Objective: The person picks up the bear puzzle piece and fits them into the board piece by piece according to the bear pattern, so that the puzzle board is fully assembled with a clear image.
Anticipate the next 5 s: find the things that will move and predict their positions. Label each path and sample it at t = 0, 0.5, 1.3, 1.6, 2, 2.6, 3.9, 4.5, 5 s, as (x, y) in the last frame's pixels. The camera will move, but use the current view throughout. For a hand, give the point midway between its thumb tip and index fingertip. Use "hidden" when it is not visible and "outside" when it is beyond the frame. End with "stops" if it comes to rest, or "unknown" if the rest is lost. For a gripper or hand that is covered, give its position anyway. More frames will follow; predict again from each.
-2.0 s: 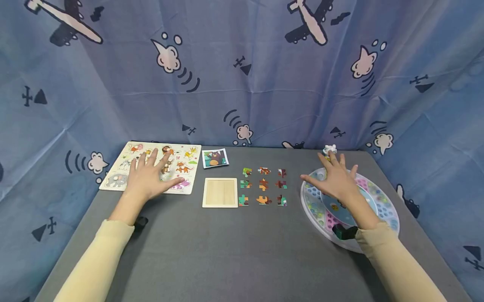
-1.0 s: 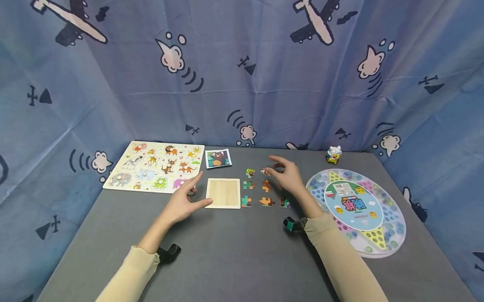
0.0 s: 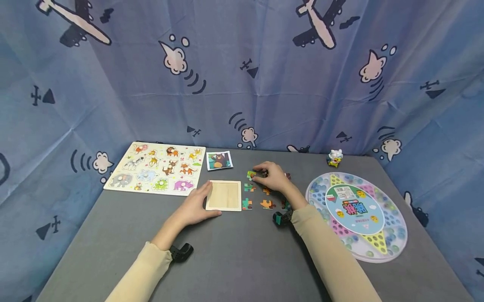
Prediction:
green leafy jigsaw piece: (251, 175) (251, 175) (248, 172) (240, 173) (228, 177) (216, 185) stops
right hand: (261, 174) (260, 175) (258, 172) (249, 174) (238, 178) (226, 185) (225, 186) (238, 179) (265, 171)

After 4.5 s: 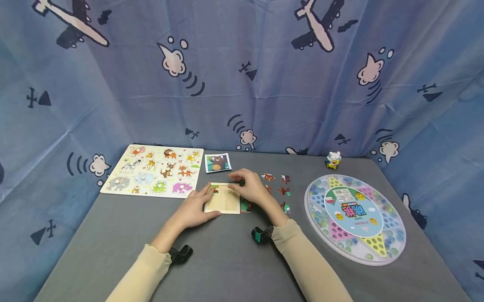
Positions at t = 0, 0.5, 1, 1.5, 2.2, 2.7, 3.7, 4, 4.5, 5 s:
brown bear-face jigsaw piece: (268, 177) (268, 177) (268, 177) (267, 176) (267, 175) (267, 174) (254, 171) (242, 175) (227, 179) (226, 184)
right hand: (236, 181) (264, 174) (278, 171) (278, 175) (277, 176) (278, 174) (264, 173) (252, 175) (237, 180) (234, 185)

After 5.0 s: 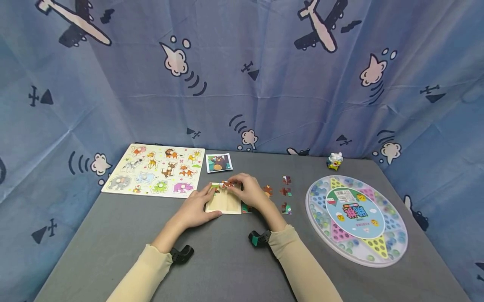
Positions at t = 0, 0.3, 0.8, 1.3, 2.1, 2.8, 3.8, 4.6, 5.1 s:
right hand: (235, 185) (234, 187) (234, 189) (233, 189) (233, 189) (241, 179) (295, 171) (297, 177) (296, 179)

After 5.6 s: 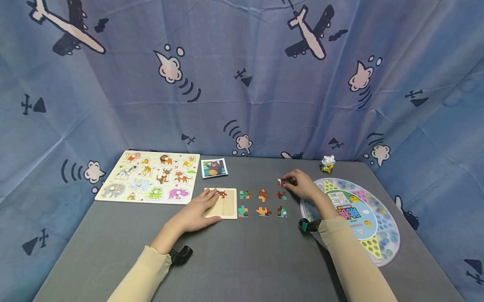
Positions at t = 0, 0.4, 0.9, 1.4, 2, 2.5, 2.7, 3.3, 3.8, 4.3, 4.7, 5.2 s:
dark brown and white corner jigsaw piece: (282, 182) (281, 180) (281, 176) (278, 174) (254, 176) (232, 185) (229, 190) stops
right hand: (290, 182) (291, 180) (291, 176) (287, 175) (263, 177) (241, 186) (238, 189) stops

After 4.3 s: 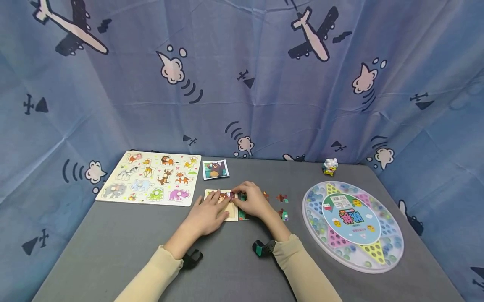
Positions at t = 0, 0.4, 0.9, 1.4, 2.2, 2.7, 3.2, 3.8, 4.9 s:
left hand: (238, 204) (237, 204) (236, 204) (237, 205) (225, 205) stops
right hand: (240, 195) (240, 195) (240, 195) (240, 195) (240, 196) (244, 190) (258, 187) (256, 193) (255, 196)

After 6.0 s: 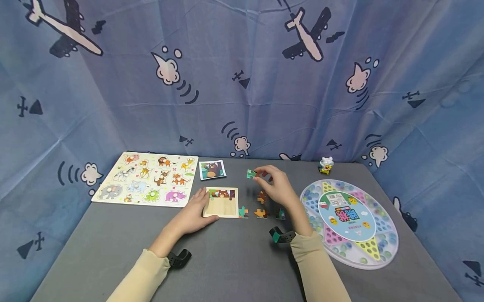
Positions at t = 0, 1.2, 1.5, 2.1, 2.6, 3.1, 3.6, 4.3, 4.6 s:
teal and dark green jigsaw piece: (252, 174) (225, 188) (215, 197) stops
right hand: (261, 175) (234, 188) (225, 196) (222, 199) (222, 200) (221, 200) (222, 200) (231, 193) (249, 187)

